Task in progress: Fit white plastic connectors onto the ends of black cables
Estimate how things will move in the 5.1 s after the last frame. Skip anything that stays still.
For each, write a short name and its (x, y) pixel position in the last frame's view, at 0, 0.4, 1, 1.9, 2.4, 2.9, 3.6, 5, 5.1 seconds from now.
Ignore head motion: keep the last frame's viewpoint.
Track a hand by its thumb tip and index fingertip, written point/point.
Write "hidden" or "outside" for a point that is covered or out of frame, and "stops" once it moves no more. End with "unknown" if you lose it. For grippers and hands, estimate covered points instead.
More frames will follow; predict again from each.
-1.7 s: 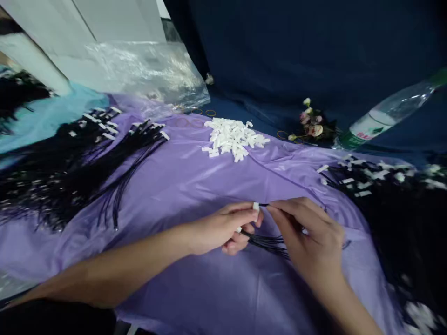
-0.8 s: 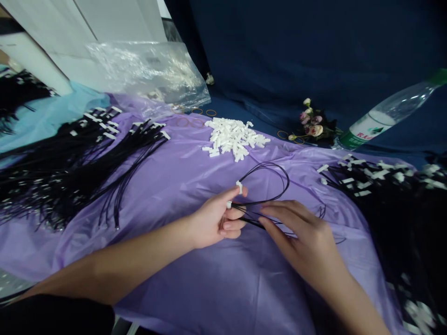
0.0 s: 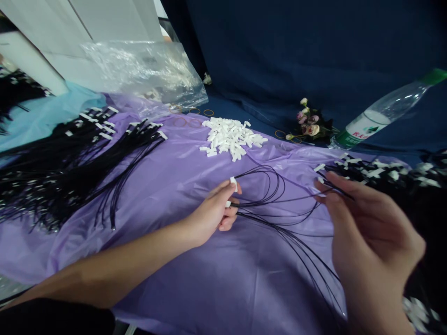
black cable bundle with white connectors: (271, 201) (270, 220) (271, 221) (270, 229) (267, 234) (267, 200) (267, 195) (268, 200) (272, 208)
left hand: (238, 183)/(239, 194) (248, 196)/(248, 207) (249, 192)/(247, 208) (252, 199)/(249, 214) (257, 208)/(252, 221) (237, 183)/(238, 194) (233, 178)/(236, 190) (240, 182)/(240, 194) (245, 188)/(244, 200)
right hand: (329, 199)/(335, 182) (290, 209)/(289, 199) (284, 211)/(285, 209) (281, 213)/(277, 207) (268, 216)/(264, 212) (287, 225)/(290, 216) (259, 208)/(247, 215) (413, 203)/(382, 194) (310, 216)/(305, 207)

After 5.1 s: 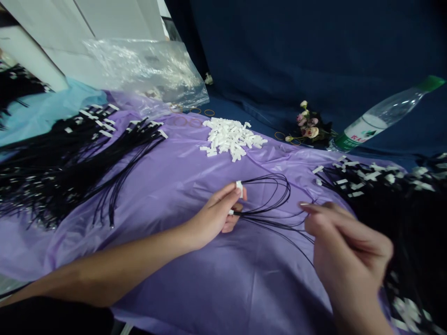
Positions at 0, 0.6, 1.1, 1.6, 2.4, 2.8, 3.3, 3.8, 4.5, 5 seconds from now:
black cable bundle with white connectors: (271, 207) (267, 231) (265, 229) (265, 231) (264, 195) (294, 177) (405, 74) (392, 77) (397, 84) (368, 45)
right hand: (308, 216)/(303, 207) (271, 217)/(264, 210) (270, 211)/(263, 224) (267, 210)/(261, 225) (257, 222)/(252, 214) (288, 213)/(284, 194) (367, 120)/(327, 126) (325, 102)/(299, 115) (349, 92)/(320, 117) unknown

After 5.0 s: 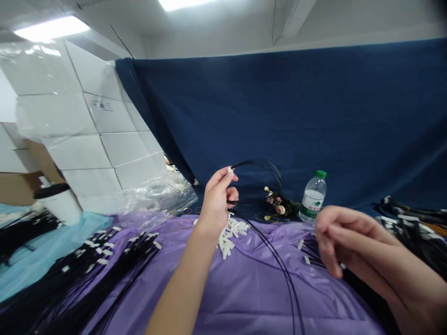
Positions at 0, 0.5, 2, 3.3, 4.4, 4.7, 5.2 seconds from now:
black cable bundle with white connectors: (255, 214) (268, 218) (286, 239) (288, 245) (280, 215) (278, 216) (267, 206)
left hand: (236, 172)/(235, 170) (251, 177)/(251, 175) (273, 190)/(277, 188) (282, 195)/(285, 195) (258, 183)/(257, 181) (255, 183)/(253, 181) (241, 178)/(239, 177)
right hand: (325, 225)/(319, 232) outside/(417, 217) (304, 220)/(296, 216) (296, 219)/(292, 212) (271, 229)/(267, 234) (268, 234)/(265, 239) (285, 233)/(271, 229)

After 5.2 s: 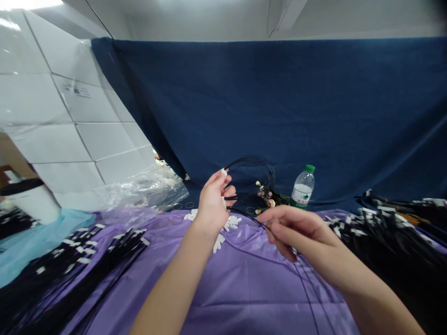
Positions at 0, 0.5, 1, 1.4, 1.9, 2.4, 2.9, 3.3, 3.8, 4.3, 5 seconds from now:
black cable bundle with white connectors: (255, 200) (261, 206) (271, 219) (273, 224) (274, 227) (273, 225) (277, 235) (267, 214) (263, 206) (265, 206) (258, 196)
left hand: (230, 172)/(228, 171) (236, 174)/(234, 172) (257, 181)/(258, 175) (264, 184)/(266, 177) (266, 184)/(271, 180) (263, 184)/(265, 178) (273, 189)/(275, 185) (244, 175)/(243, 169) (233, 172)/(233, 167) (243, 181)/(248, 178) (244, 180)/(251, 175)
right hand: (272, 227)/(258, 223) (376, 180)/(354, 179) (291, 208)/(288, 207) (291, 207)/(287, 211) (288, 208)/(284, 213) (290, 207)/(286, 204) (286, 208)/(281, 210) (303, 202)/(304, 198) (258, 226)/(255, 228) (255, 228)/(255, 239) (295, 200)/(286, 198)

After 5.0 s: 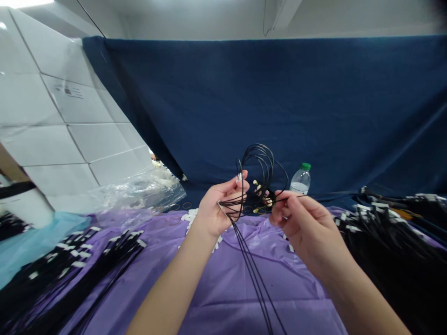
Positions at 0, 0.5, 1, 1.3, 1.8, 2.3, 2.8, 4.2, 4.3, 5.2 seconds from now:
black cable bundle with white connectors: (251, 195) (264, 217) (268, 221) (269, 222) (267, 224) (267, 235) (263, 220) (258, 204) (259, 205) (265, 217)
left hand: (238, 180)/(245, 174) (244, 177)/(241, 174) (247, 181)/(250, 173) (249, 180)/(251, 173) (250, 182)/(253, 177) (264, 188)/(268, 187) (246, 178)/(247, 176) (230, 171)/(230, 167) (234, 173)/(233, 168) (251, 180)/(250, 174)
right hand: (287, 198)/(279, 197) (291, 220)/(287, 211) (293, 205)/(292, 211) (293, 204)/(290, 209) (295, 209)/(284, 208) (275, 213)/(272, 213) (282, 208)/(280, 196) (287, 194)/(278, 191) (301, 186)/(293, 185) (278, 206)/(277, 210)

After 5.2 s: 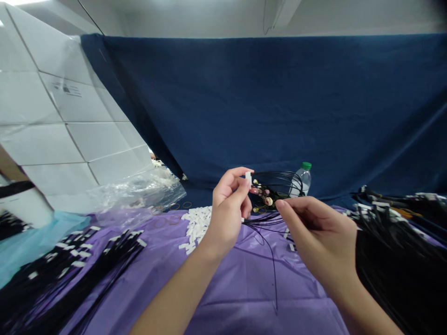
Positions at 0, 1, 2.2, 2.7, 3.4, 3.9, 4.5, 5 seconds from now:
black cable bundle with white connectors: (267, 216) (278, 213) (286, 227) (286, 229) (290, 199) (279, 226) (276, 224) (256, 197)
left hand: (253, 179)/(252, 173) (263, 194)/(273, 182) (272, 196)/(277, 189) (275, 198)/(280, 194) (273, 195)/(276, 191) (262, 184)/(261, 180) (257, 180)/(255, 178) (227, 173)/(230, 172)
right hand: (280, 206)/(279, 209) (286, 196)/(289, 214) (283, 205)/(277, 208) (280, 209)/(268, 210) (275, 210)/(267, 222) (288, 203)/(284, 206) (288, 202)/(288, 196) (277, 218)/(280, 230)

